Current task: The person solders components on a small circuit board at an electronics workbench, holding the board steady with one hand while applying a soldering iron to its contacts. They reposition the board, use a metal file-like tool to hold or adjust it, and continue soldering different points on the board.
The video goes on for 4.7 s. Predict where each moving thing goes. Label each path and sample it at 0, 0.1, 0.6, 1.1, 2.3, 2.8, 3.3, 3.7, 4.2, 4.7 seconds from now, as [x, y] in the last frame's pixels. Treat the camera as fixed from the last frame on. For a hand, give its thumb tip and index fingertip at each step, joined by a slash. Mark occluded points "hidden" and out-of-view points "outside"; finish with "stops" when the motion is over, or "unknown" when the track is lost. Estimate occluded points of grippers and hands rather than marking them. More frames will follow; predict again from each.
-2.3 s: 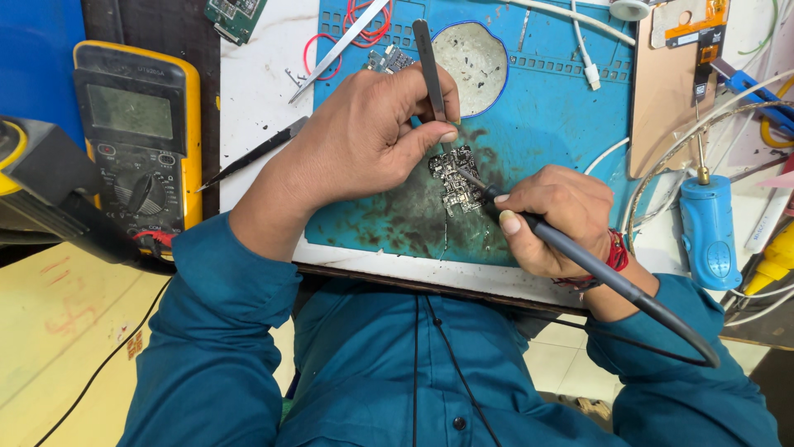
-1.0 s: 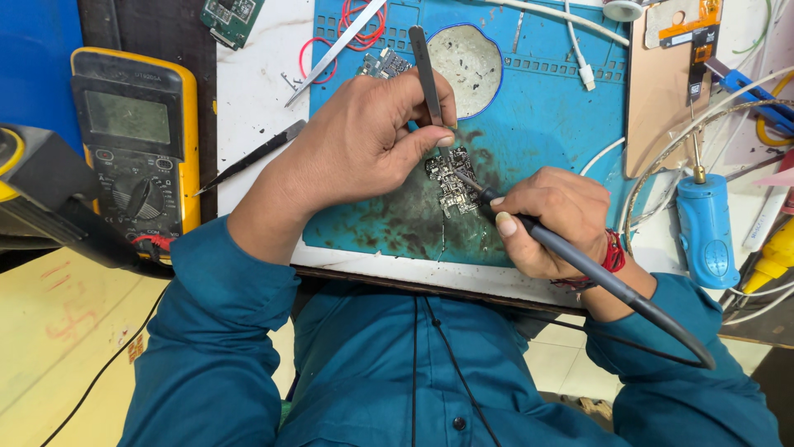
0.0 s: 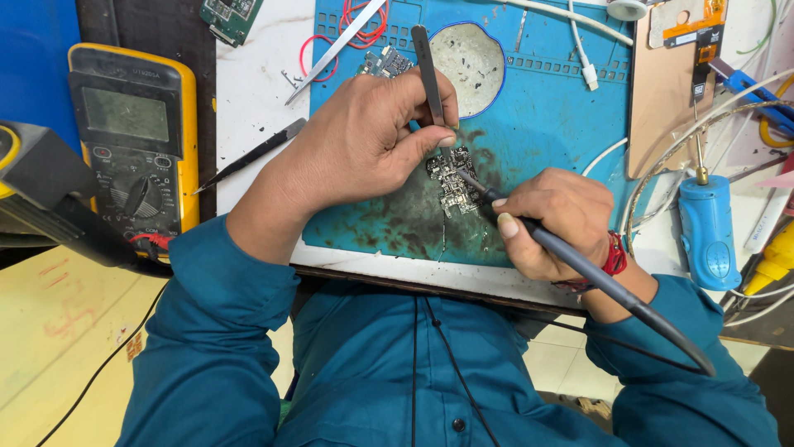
grey soldering iron: [558, 247] [554, 251] [556, 248] [557, 249] [566, 253] [627, 210] [574, 244] [564, 244] stops
right hand: [503, 208]/[507, 205] [500, 213]/[503, 208] [502, 210]/[504, 205] [502, 210]/[505, 205] [513, 210]/[523, 205] [591, 207]/[615, 174] [521, 212]/[526, 205] [508, 209]/[512, 203] stops

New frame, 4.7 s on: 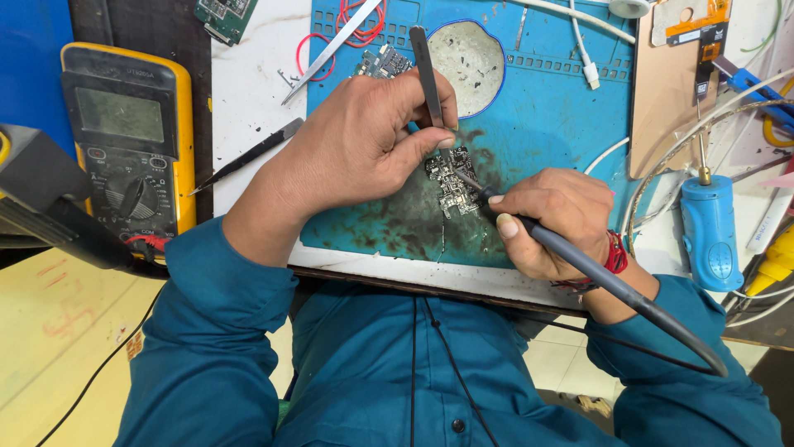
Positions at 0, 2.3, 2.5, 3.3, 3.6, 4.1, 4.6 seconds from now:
grey soldering iron: [562, 247] [504, 200] [503, 200] [570, 187] [587, 245] [571, 263] [576, 260]
flat metal tweezers: [426, 76] hidden hidden [333, 225] [379, 175] [389, 174] [394, 172]
left hand: [446, 141]/[444, 116] outside outside [361, 202]/[361, 180] [418, 178]/[416, 163] [426, 177]/[422, 166] [433, 176]/[429, 167]
right hand: [502, 209]/[507, 205] [451, 213]/[483, 144] [452, 216]/[481, 145] [527, 159]/[564, 124] [527, 203]/[536, 191] [508, 216]/[514, 212] [511, 211]/[517, 209]

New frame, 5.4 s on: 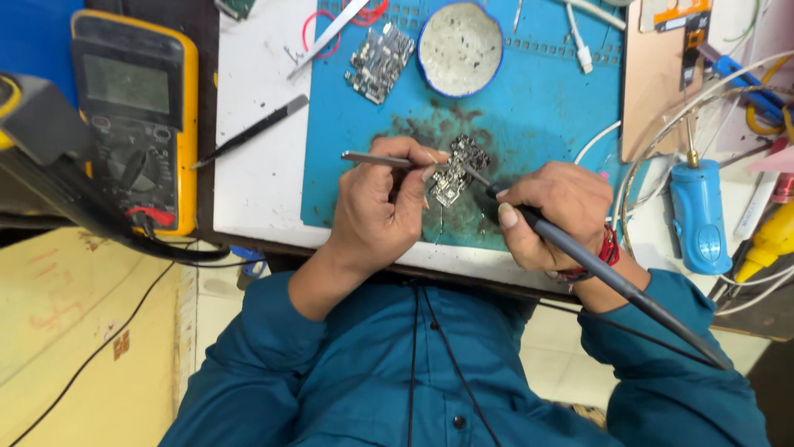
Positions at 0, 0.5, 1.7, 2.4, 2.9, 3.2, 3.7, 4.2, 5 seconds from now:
grey soldering iron: [567, 245] [567, 243] [561, 240] [560, 236] [556, 237] [537, 210] [583, 217] stops
flat metal tweezers: [388, 160] [389, 159] hidden [386, 144] [380, 142] [377, 141] [372, 140] [389, 131] [394, 129]
left hand: [426, 166]/[422, 155] [429, 165]/[422, 155] [355, 20]/[350, 27] [420, 126]/[410, 122] [371, 17]/[378, 8] [390, 141]/[388, 101] [429, 150]/[430, 125] [438, 152]/[431, 144] [441, 151]/[434, 144]
right hand: [506, 199]/[513, 196] [505, 198]/[511, 196] [496, 190]/[504, 186] [494, 189]/[503, 186] [491, 191]/[501, 186] [490, 169]/[516, 154] [514, 179]/[521, 174] [506, 182]/[515, 183] [505, 183]/[515, 184]

